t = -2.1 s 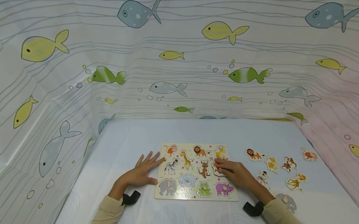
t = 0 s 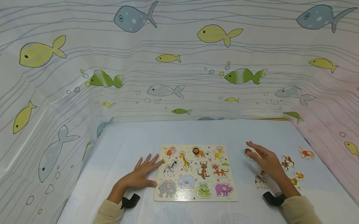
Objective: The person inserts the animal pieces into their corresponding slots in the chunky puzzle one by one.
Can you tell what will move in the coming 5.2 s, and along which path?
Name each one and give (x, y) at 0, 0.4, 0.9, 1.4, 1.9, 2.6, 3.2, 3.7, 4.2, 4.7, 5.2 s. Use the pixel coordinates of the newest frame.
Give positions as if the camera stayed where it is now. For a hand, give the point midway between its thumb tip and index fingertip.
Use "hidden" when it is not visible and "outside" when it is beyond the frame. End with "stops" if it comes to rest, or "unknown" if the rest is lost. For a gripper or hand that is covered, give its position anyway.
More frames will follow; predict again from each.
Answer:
lion puzzle piece: (250, 154) (250, 154) (251, 154) (251, 154) (251, 153) (251, 154) (243, 151) (228, 148) (212, 149) (207, 149) (204, 150)
right hand: (245, 149) (251, 149) (249, 152) (249, 152) (249, 153) (249, 153) (242, 150) (226, 147) (211, 148) (206, 148) (202, 148)

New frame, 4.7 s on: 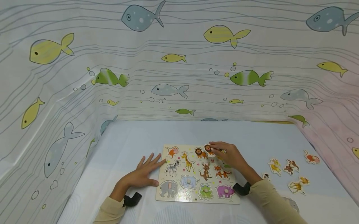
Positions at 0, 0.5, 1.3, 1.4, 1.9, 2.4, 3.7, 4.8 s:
lion puzzle piece: (210, 151) (207, 151) (203, 151) (203, 151) (203, 150) (203, 151) stops
right hand: (209, 149) (205, 149) (201, 150) (201, 150) (200, 149) (200, 149) (198, 152) (197, 153)

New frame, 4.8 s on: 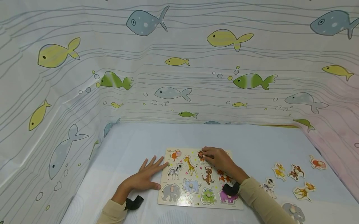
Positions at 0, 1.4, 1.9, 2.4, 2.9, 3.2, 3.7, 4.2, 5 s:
orange monkey puzzle piece: (318, 164) (318, 164) (318, 164) (316, 163) (316, 163) (315, 164) (314, 163) (297, 150) (235, 142)
right hand: (199, 156) (286, 147) (320, 158) (325, 161) (321, 163) (321, 164) (319, 161) (299, 147) (233, 139)

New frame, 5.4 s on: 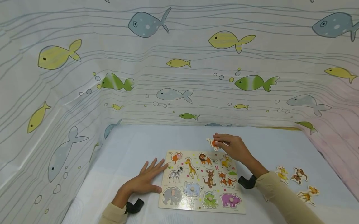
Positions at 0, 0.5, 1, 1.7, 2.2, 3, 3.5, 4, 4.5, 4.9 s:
orange monkey puzzle piece: (214, 144) (199, 146) (188, 150) (180, 155) (176, 156) stops
right hand: (212, 143) (196, 145) (185, 149) (177, 155) (172, 156) (171, 158) (171, 157) (170, 157) (171, 155) (177, 151)

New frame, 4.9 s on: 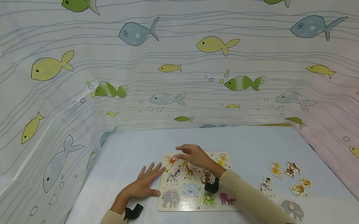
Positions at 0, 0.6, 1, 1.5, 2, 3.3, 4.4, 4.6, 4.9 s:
yellow deer puzzle piece: (275, 169) (275, 169) (275, 169) (275, 169) (275, 169) (269, 166) (236, 157) (232, 156) (228, 156)
right hand: (173, 153) (210, 151) (243, 153) (273, 155) (274, 164) (267, 167) (232, 154) (228, 155) (224, 154)

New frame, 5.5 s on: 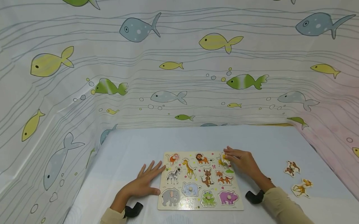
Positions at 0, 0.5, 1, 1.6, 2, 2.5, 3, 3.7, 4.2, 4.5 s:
right hand: (222, 155) (219, 158) (219, 159) (218, 160) (220, 157) (248, 159) (297, 171) (309, 179) (304, 181) (303, 183)

